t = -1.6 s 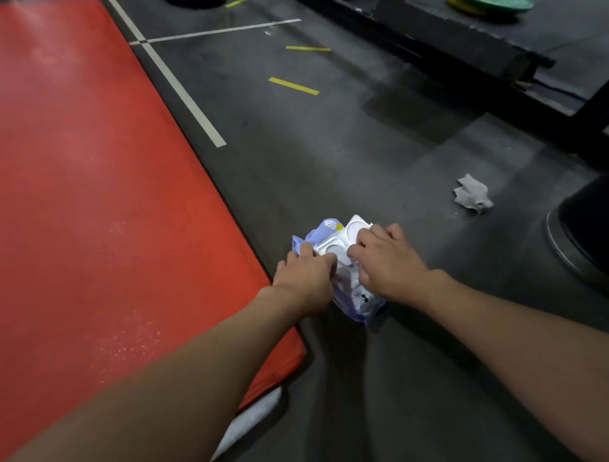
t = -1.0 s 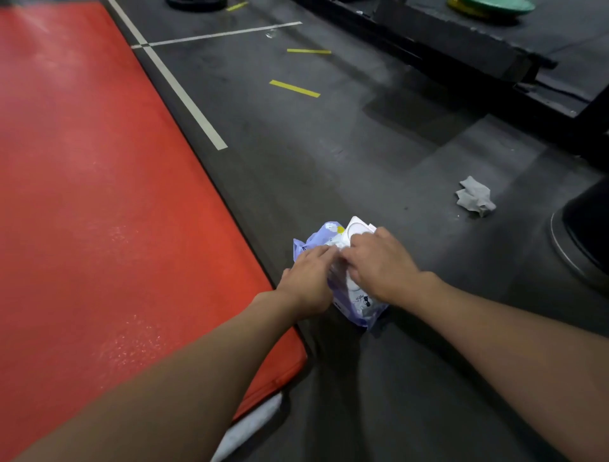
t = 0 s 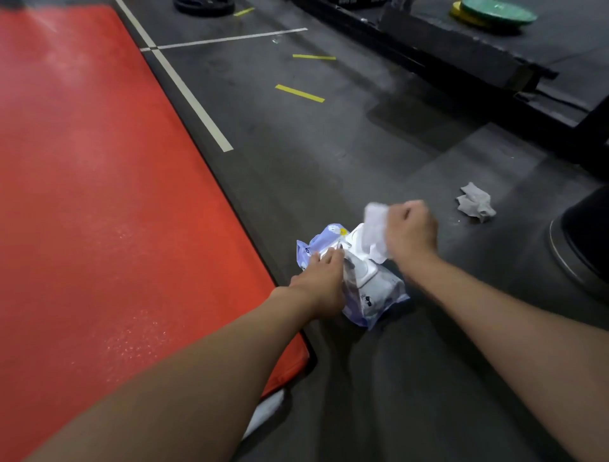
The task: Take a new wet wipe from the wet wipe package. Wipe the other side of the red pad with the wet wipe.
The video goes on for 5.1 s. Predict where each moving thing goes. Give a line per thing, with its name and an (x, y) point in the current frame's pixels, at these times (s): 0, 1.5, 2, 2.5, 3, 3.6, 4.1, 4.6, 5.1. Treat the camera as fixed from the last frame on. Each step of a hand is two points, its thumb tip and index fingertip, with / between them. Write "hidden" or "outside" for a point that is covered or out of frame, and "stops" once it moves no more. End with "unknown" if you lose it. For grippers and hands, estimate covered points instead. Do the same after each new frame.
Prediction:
white wet wipe: (376, 231) (391, 260) (353, 308) (313, 359) (311, 337) (290, 322) (295, 330) (279, 359) (270, 359)
left hand: (332, 292)/(339, 259) (344, 307)/(362, 271) (334, 298)/(338, 261) (241, 316)/(241, 301) (242, 354)/(251, 337) (246, 363)/(232, 326) (258, 382)/(233, 320) (251, 384)/(233, 325) (238, 393)/(227, 326)
right hand: (396, 206)/(390, 216) (385, 263)/(361, 260) (364, 316)/(343, 274) (279, 335)/(306, 342) (284, 319)/(306, 322) (285, 305)/(297, 285) (293, 334)/(299, 293) (277, 363)/(274, 324) (275, 361)/(263, 326)

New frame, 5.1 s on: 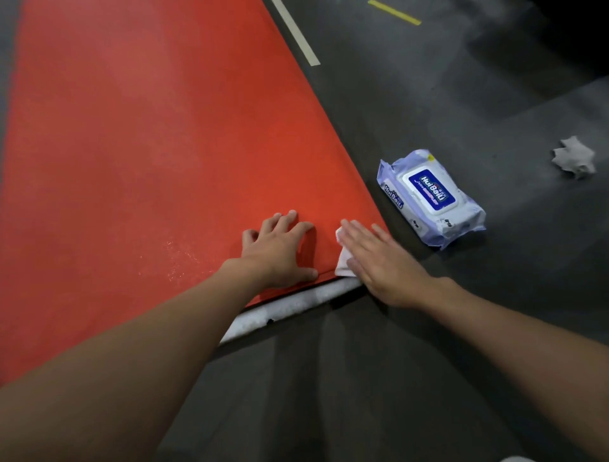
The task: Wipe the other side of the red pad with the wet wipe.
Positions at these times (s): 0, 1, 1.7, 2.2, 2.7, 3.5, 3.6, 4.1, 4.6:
white wet wipe: (346, 253) (334, 243) (302, 243) (296, 223) (317, 235) (308, 228) (318, 221) (296, 243) (282, 247)
left hand: (317, 273)/(313, 220) (297, 273)/(285, 217) (304, 231)/(293, 248) (276, 216)/(285, 222) (305, 219)/(303, 234) (248, 254)/(247, 216) (253, 285)/(249, 223) (256, 288)/(248, 220) (237, 296)/(225, 223)
right hand: (352, 255)/(343, 226) (337, 243)/(338, 209) (300, 238)/(306, 204) (310, 219)/(315, 209) (333, 194)/(328, 200) (293, 246)/(296, 215) (305, 238)/(309, 206) (284, 250)/(293, 214) (276, 253)/(280, 218)

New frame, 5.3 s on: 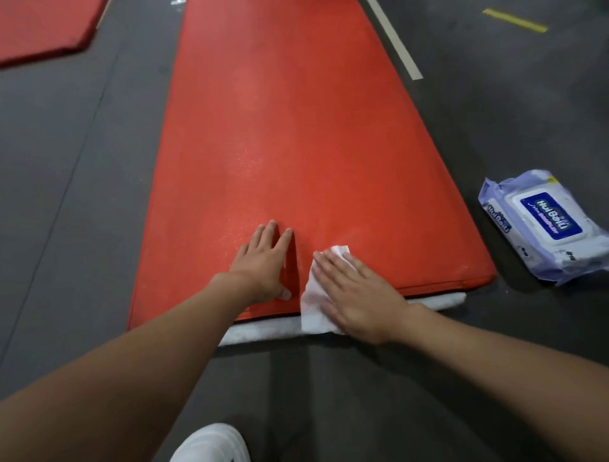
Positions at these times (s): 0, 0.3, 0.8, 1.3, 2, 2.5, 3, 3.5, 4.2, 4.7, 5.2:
white wet wipe: (322, 289) (307, 291) (311, 259) (280, 280) (243, 281) (226, 282) (194, 297) (157, 327) (156, 252) (153, 272) (169, 274)
left hand: (287, 294)/(285, 223) (288, 291)/(268, 225) (281, 291)/(267, 228) (222, 287)/(229, 252) (196, 270)/(200, 258) (168, 295)/(173, 270) (122, 284)/(136, 278) (108, 275)/(133, 275) (127, 287)/(122, 272) (153, 296)/(129, 272) (151, 299)/(141, 271)
right hand: (323, 299)/(317, 263) (308, 301)/(303, 263) (308, 266)/(313, 233) (280, 284)/(276, 248) (235, 290)/(241, 256) (224, 284)/(225, 250) (193, 301)/(186, 270) (150, 333)/(137, 302) (151, 257)/(148, 226) (151, 277)/(139, 253) (169, 280)/(155, 251)

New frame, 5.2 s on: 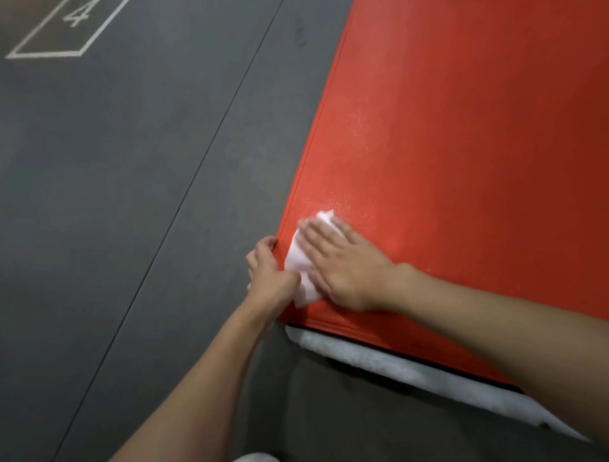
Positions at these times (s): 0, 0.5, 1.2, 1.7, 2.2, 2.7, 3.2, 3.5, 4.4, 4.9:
white wet wipe: (310, 257) (329, 235) (328, 267) (360, 241) (387, 244) (391, 285) (446, 250) (458, 257) (503, 257) (519, 272)
left hand: (292, 282)/(280, 241) (285, 241)/(284, 226) (302, 257)/(285, 226) (315, 265)/(282, 226) (343, 288)/(313, 223) (376, 305)/(330, 224) (378, 301)/(356, 226) (412, 314)/(377, 230) (416, 317)/(397, 234) (462, 322)/(432, 238)
right hand: (310, 265)/(301, 226) (333, 239)/(329, 203) (336, 282)/(316, 246) (353, 257)/(348, 218) (394, 252)/(380, 216) (401, 312)/(377, 269) (440, 273)/(432, 231) (454, 282)/(443, 238) (500, 281)/(487, 237) (531, 295)/(507, 250)

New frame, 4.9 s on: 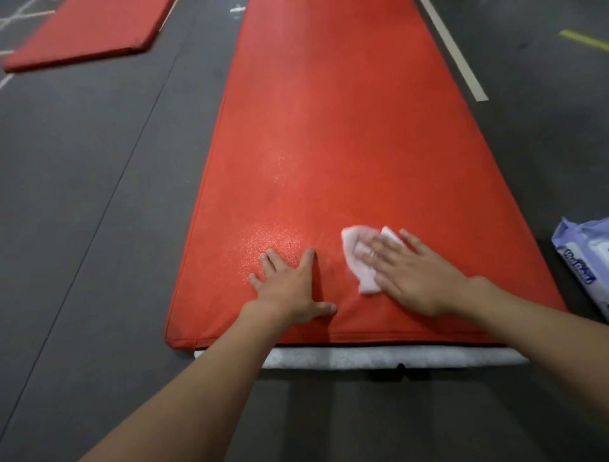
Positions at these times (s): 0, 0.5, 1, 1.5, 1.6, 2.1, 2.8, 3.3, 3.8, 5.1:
white wet wipe: (368, 255) (380, 273) (391, 249) (380, 276) (398, 252) (405, 270) (484, 244) (498, 263) (493, 224) (459, 209)
left hand: (339, 305)/(309, 244) (341, 303)/(310, 243) (360, 308)/(336, 237) (358, 309)/(335, 240) (361, 311)/(336, 238) (371, 308)/(352, 235) (399, 303)/(391, 242) (415, 291)/(413, 238) (416, 269)/(412, 214) (414, 267)/(407, 205)
right hand: (378, 270)/(359, 241) (388, 295)/(366, 266) (383, 255)/(377, 223) (384, 298)/(366, 266) (398, 265)/(387, 230) (414, 288)/(396, 255) (481, 258)/(478, 225) (495, 278)/(494, 247) (474, 233)/(482, 206) (447, 228)/(445, 196)

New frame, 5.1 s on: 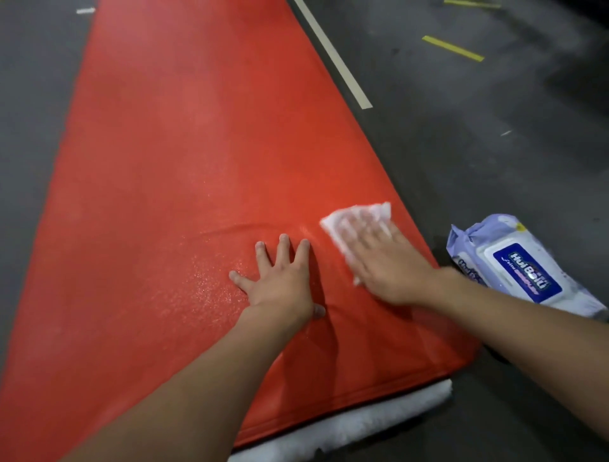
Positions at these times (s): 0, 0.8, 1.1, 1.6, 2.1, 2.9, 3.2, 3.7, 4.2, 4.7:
white wet wipe: (358, 234) (322, 262) (311, 265) (297, 256) (284, 242) (237, 285) (222, 289) (218, 261) (175, 310) (151, 305)
left hand: (322, 309)/(305, 237) (281, 319)/(267, 236) (280, 319)/(267, 236) (239, 322)/(237, 232) (240, 321)/(233, 236) (200, 332)/(162, 256) (192, 340)/(149, 259) (168, 351)/(123, 273) (164, 357)/(124, 272) (128, 365)/(54, 301)
right hand: (349, 258)/(342, 221) (334, 285)/(309, 257) (324, 285)/(299, 256) (298, 282)/(284, 246) (287, 256)/(272, 225) (242, 312)/(226, 278) (224, 319)/(210, 285) (215, 277)/(203, 242) (180, 331)/(160, 302) (153, 334)/(137, 298)

